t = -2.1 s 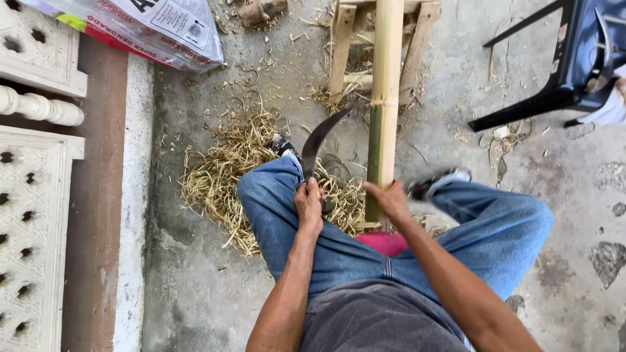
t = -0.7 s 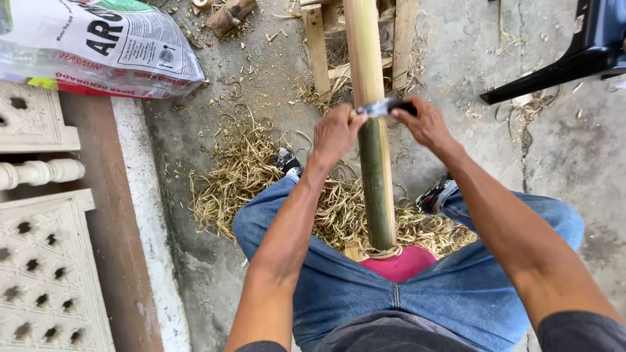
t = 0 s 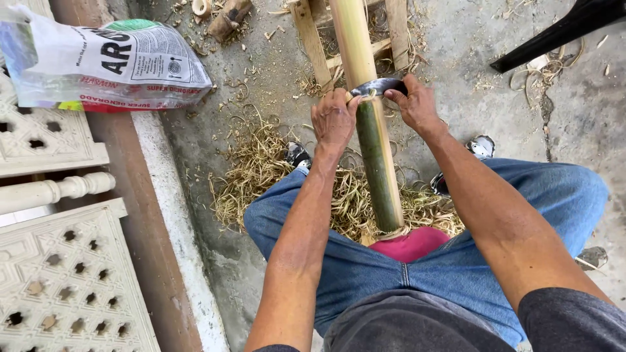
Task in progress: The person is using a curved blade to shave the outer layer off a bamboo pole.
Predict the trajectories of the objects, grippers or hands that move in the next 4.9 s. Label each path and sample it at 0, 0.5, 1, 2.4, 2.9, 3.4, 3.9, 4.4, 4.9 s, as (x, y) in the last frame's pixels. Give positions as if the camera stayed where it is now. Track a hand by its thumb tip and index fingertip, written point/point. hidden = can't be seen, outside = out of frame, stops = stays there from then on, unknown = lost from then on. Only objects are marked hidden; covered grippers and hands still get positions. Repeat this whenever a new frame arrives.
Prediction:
curved sickle blade: (371, 88) (391, 155) (383, 148) (393, 215) (366, 68) (371, 107) (385, 199) (364, 102) (365, 99)
left hand: (361, 96)/(346, 101) (385, 164)/(369, 163) (369, 156)/(361, 162) (381, 222)/(370, 223) (355, 77)/(345, 83) (361, 116)/(348, 117) (376, 206)/(364, 204) (354, 111)/(345, 116) (357, 110)/(344, 111)
right hand: (386, 92)/(401, 89) (410, 158)/(421, 158) (402, 149)/(406, 150) (417, 212)/(423, 211) (387, 71)/(395, 68) (388, 108)/(403, 109) (408, 202)/(420, 208) (384, 102)/(391, 101) (383, 102)/(399, 100)

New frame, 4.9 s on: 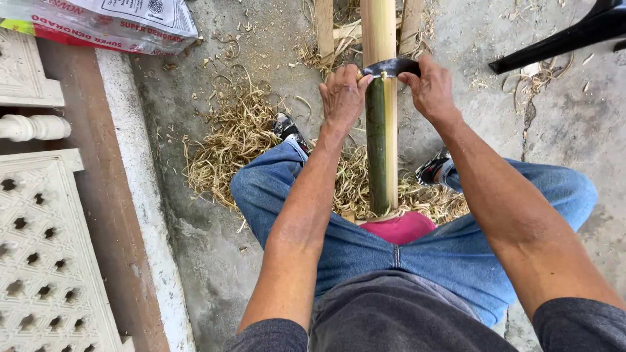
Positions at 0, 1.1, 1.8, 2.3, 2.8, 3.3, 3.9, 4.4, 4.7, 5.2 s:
curved sickle blade: (381, 67) (379, 41) (381, 118) (373, 173) (381, 29) (382, 98) (375, 175) (380, 33) (378, 75) (385, 186)
left hand: (372, 78)/(357, 78) (367, 49)/(357, 49) (373, 123)/(360, 123) (360, 174)/(352, 173) (371, 38)/(359, 39) (372, 105)/(362, 104) (366, 179)/(351, 182) (370, 40)/(359, 44) (368, 83)/(357, 82) (371, 190)/(366, 190)
right hand: (400, 72)/(417, 72) (402, 42)/(412, 44) (402, 122)/(419, 128) (396, 181)/(404, 185) (404, 35)/(419, 34) (408, 102)/(419, 110) (397, 184)/(407, 183) (404, 37)/(421, 41) (401, 81)/(419, 87) (402, 198)/(421, 202)

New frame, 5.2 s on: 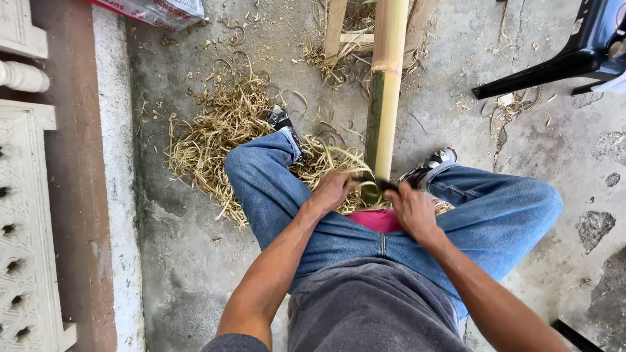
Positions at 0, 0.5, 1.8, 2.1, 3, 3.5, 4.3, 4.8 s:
curved sickle blade: (372, 181) (320, 116) (265, 101) (261, 99) (282, 89) (355, 85) (289, 101) (318, 65)
long partly shaved bamboo pole: (386, 70) (386, 70) (393, 76) (401, 68) (397, 78) (395, 66) (391, 74) (391, 74)
left hand: (358, 185)/(353, 185) (310, 152)/(313, 160) (260, 145)/(272, 153) (254, 146)/(265, 154) (276, 134)/(285, 146) (333, 121)/(332, 133) (278, 143)/(288, 151) (297, 106)/(303, 111)
right hand: (388, 192)/(403, 197) (407, 170)/(420, 166) (365, 166)/(379, 158) (369, 161)/(395, 156) (367, 167)/(393, 162) (382, 206)/(395, 197) (384, 220)/(388, 219) (325, 200)/(340, 167)

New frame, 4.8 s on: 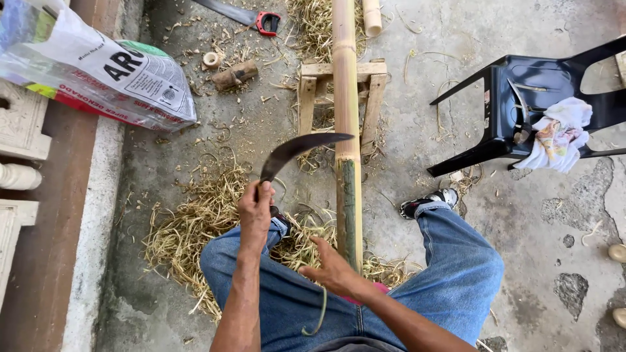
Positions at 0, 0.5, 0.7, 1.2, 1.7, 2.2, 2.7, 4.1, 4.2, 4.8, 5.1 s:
curved sickle blade: (284, 154) (346, 209) (346, 199) (341, 134) (344, 167) (352, 232) (346, 177) (347, 262) (344, 239) (341, 149) (344, 181)
left hand: (268, 186)/(274, 189) (334, 216)/(324, 219) (336, 204)/(325, 208) (333, 138)/(322, 141) (337, 170)/(326, 168) (345, 235)/(333, 233) (339, 179)/(328, 182) (342, 266)/(331, 261) (337, 242)/(324, 247) (333, 152)/(323, 154) (337, 183)/(326, 185)
right hand: (298, 270)/(311, 237) (368, 204)/(374, 195) (365, 202)/(371, 198) (357, 140)/(364, 143) (357, 173)/(368, 177) (365, 236)/(375, 242) (360, 181)/(364, 182) (363, 273)/(371, 274) (361, 245)/(367, 249) (354, 153)/(363, 154) (358, 186)/(367, 189)

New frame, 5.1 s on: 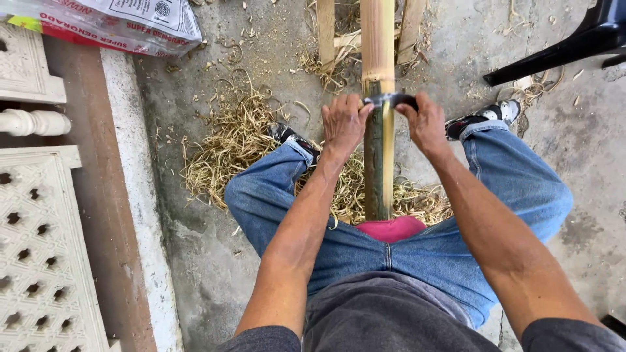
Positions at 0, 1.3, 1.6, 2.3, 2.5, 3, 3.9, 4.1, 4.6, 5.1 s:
curved sickle blade: (381, 100) (380, 79) (379, 142) (377, 54) (378, 57) (379, 147) (376, 62) (376, 88) (365, 200) (376, 53)
left hand: (373, 105)/(359, 107) (369, 84)/(357, 88) (369, 148)/(356, 150) (366, 61)/(356, 64) (367, 62)/(355, 67) (369, 151)/(356, 156) (365, 67)/(356, 72) (365, 95)/(355, 98) (354, 202)/(346, 196) (366, 58)/(355, 63)
right hand: (400, 105)/(412, 108) (396, 84)/(413, 86) (396, 148)/(410, 155) (395, 58)/(410, 62) (395, 59)/(413, 57) (396, 151)/(407, 159) (396, 62)/(412, 58) (394, 95)/(413, 97) (381, 213)/(398, 214) (395, 56)/(412, 59)

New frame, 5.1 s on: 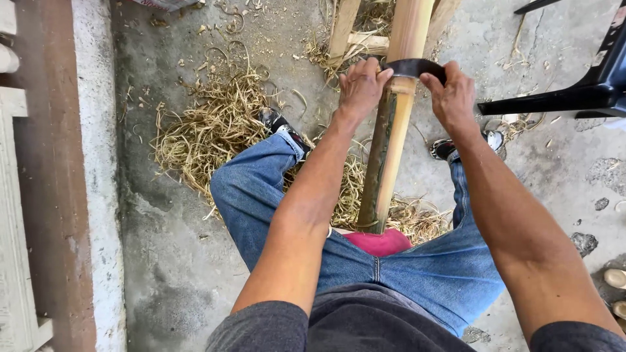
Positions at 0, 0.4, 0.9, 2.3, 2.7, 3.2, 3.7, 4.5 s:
curved sickle blade: (402, 67) (392, 115) (369, 205) (381, 207) (407, 80) (397, 145) (391, 196) (306, 123)
long partly shaved bamboo pole: (400, 88) (400, 88) (400, 88) (400, 88) (400, 88) (400, 88) (400, 88) (442, 93)
left hand: (391, 71)/(377, 73) (380, 118)/(368, 121) (359, 212)/(344, 213) (372, 211)/(358, 205) (396, 89)/(382, 85) (388, 153)/(373, 145) (373, 210)/(362, 204) (284, 169)/(288, 173)
right hand: (422, 75)/(436, 81) (411, 121)/(429, 130) (390, 217)/(399, 221) (398, 220)/(401, 220) (428, 94)/(436, 92) (416, 153)/(428, 157) (431, 207)/(432, 199) (415, 221)/(409, 215)

